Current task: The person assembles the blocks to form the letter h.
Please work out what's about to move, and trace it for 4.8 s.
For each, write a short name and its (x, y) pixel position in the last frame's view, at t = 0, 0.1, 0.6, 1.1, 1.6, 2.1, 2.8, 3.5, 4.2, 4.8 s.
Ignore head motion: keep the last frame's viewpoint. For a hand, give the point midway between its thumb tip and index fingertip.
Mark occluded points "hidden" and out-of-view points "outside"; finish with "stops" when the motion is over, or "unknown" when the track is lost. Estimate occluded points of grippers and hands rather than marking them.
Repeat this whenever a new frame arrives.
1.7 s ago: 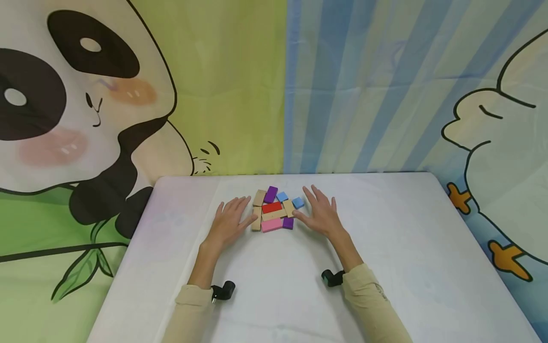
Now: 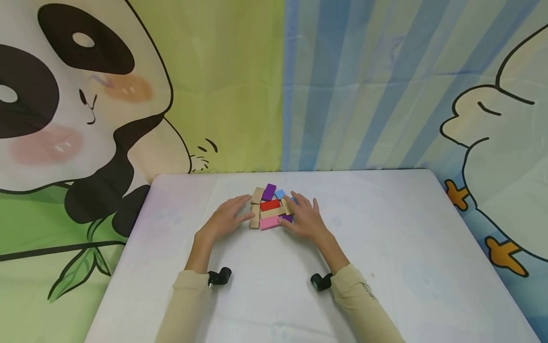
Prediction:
plain wooden rectangular block: (258, 195) (258, 195) (258, 195) (258, 195) (258, 195) (258, 195) (257, 195) (256, 193) (237, 212) (222, 251)
left hand: (251, 206) (251, 203) (254, 195) (255, 194) (250, 196) (245, 201) (228, 221) (218, 229) (204, 241) (196, 247)
right hand: (279, 209) (280, 208) (281, 207) (282, 204) (272, 204) (257, 196) (252, 199) (252, 196) (233, 217) (219, 256)

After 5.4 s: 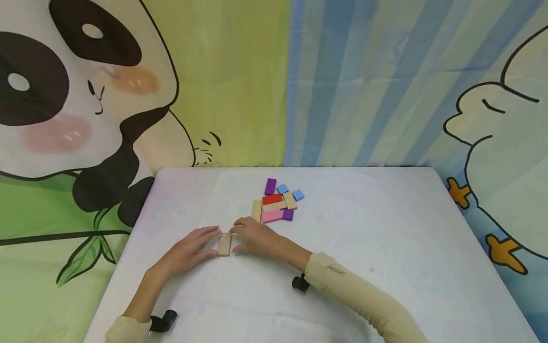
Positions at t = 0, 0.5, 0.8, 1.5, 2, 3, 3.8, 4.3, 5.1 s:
long purple block: (271, 186) (271, 186) (271, 186) (270, 187) (269, 185) (269, 185) (268, 186) (257, 185) (227, 223)
right hand: (229, 243) (256, 213) (266, 202) (266, 188) (266, 189) (266, 190) (266, 190) (255, 191) (226, 229)

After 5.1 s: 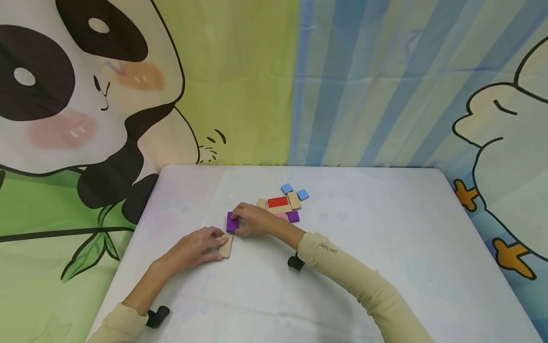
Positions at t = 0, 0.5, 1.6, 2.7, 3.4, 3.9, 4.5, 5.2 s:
left hand: (222, 250) (222, 250) (222, 250) (224, 247) (225, 242) stops
right hand: (230, 228) (228, 229) (228, 231) (229, 230) (231, 228) (282, 202) (293, 206) (291, 200)

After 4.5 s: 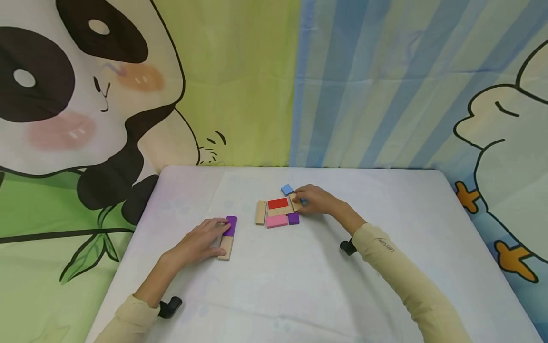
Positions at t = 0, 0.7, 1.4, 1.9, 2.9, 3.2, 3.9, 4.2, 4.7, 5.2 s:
plain wooden rectangular block: (295, 202) (295, 198) (263, 196) (250, 198) (233, 205) stops
right hand: (294, 207) (292, 201) (260, 201) (246, 202) (229, 210) (229, 211) (231, 210) (232, 210) (234, 203) (273, 210)

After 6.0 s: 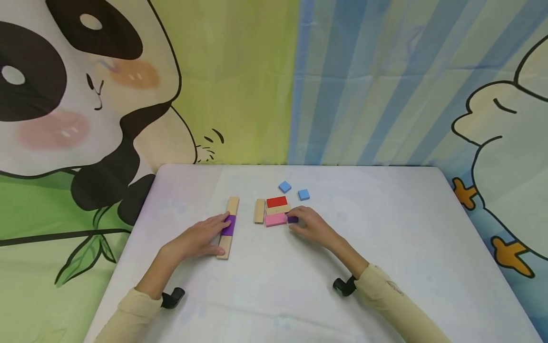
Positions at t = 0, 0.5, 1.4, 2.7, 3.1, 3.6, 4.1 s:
pink rectangular block: (276, 219) (274, 220) (272, 226) (275, 228) (270, 212) (249, 196) (239, 189)
right hand: (286, 223) (276, 218) (269, 232) (272, 230) (266, 218) (246, 202) (236, 197)

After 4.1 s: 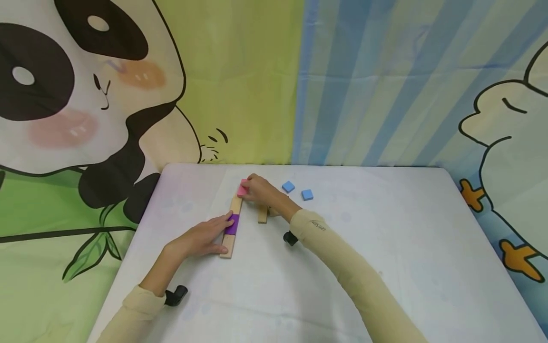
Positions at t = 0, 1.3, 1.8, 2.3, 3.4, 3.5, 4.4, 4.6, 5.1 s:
right hand: (239, 196) (236, 194) (236, 194) (237, 195) (256, 201) (266, 209) (298, 231) (296, 230) (270, 215)

